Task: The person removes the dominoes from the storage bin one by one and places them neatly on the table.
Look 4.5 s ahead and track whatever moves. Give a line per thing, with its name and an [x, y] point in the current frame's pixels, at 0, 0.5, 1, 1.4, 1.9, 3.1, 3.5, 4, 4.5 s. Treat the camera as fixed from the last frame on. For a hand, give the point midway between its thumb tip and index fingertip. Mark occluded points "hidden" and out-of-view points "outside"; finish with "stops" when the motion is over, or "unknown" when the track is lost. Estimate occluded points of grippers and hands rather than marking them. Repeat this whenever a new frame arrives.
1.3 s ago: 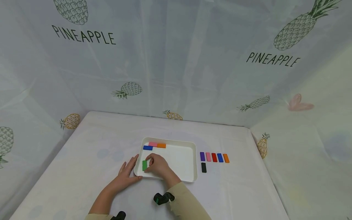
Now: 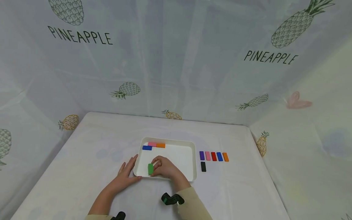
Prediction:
green domino: [151, 169] [157, 165] [171, 161] [184, 160] [197, 161] [210, 166] stops
right hand: [151, 172] [157, 167] [171, 163] [185, 162] [199, 163] [212, 169] stops

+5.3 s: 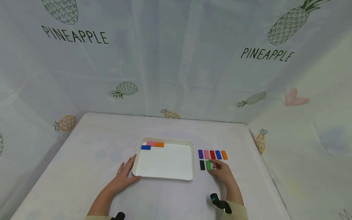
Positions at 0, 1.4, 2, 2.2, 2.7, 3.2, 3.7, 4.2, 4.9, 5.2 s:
orange domino: [159, 144] [159, 144] [159, 144] [159, 144] [159, 145] [159, 146] [161, 153] [161, 157] [161, 163] [161, 164]
right hand: [211, 168] [175, 156] [161, 154] [157, 154] [156, 151] [156, 153] [157, 157] [158, 162] [159, 166] [159, 167]

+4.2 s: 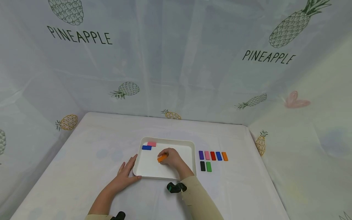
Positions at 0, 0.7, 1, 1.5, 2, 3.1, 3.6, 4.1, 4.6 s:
orange domino: [162, 158] [162, 163] [162, 164] [163, 164] [168, 165] [192, 168] [207, 164] [214, 166] [216, 167]
right hand: [159, 162] [160, 167] [160, 167] [162, 165] [166, 164] [193, 168] [209, 163] [218, 166] [220, 168]

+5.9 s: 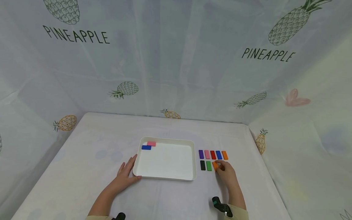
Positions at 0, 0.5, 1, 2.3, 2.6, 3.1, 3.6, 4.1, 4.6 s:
pink domino: [151, 144] [151, 144] [151, 144] [151, 144] [151, 144] [151, 144] [150, 144] [153, 148] [155, 158]
right hand: [219, 168] [217, 168] [217, 164] [159, 158] [152, 154] [149, 151] [149, 151] [151, 155] [152, 161]

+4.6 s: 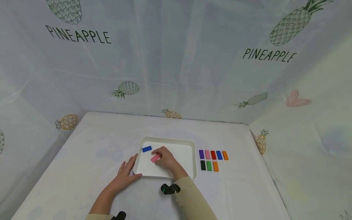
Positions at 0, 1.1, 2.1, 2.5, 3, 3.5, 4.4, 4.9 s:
pink domino: [155, 158] [157, 160] [168, 156] [178, 154] [189, 154] [196, 154] [214, 156] [221, 161]
right hand: [153, 160] [153, 161] [166, 155] [177, 152] [188, 152] [197, 152] [216, 156] [223, 160]

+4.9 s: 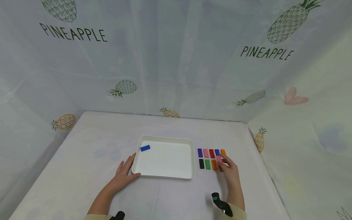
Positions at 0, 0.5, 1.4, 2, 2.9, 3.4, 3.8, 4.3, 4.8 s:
right hand: [222, 159] [225, 163] [224, 165] [224, 165] [201, 159] [184, 159] [167, 159] [152, 157] [145, 154]

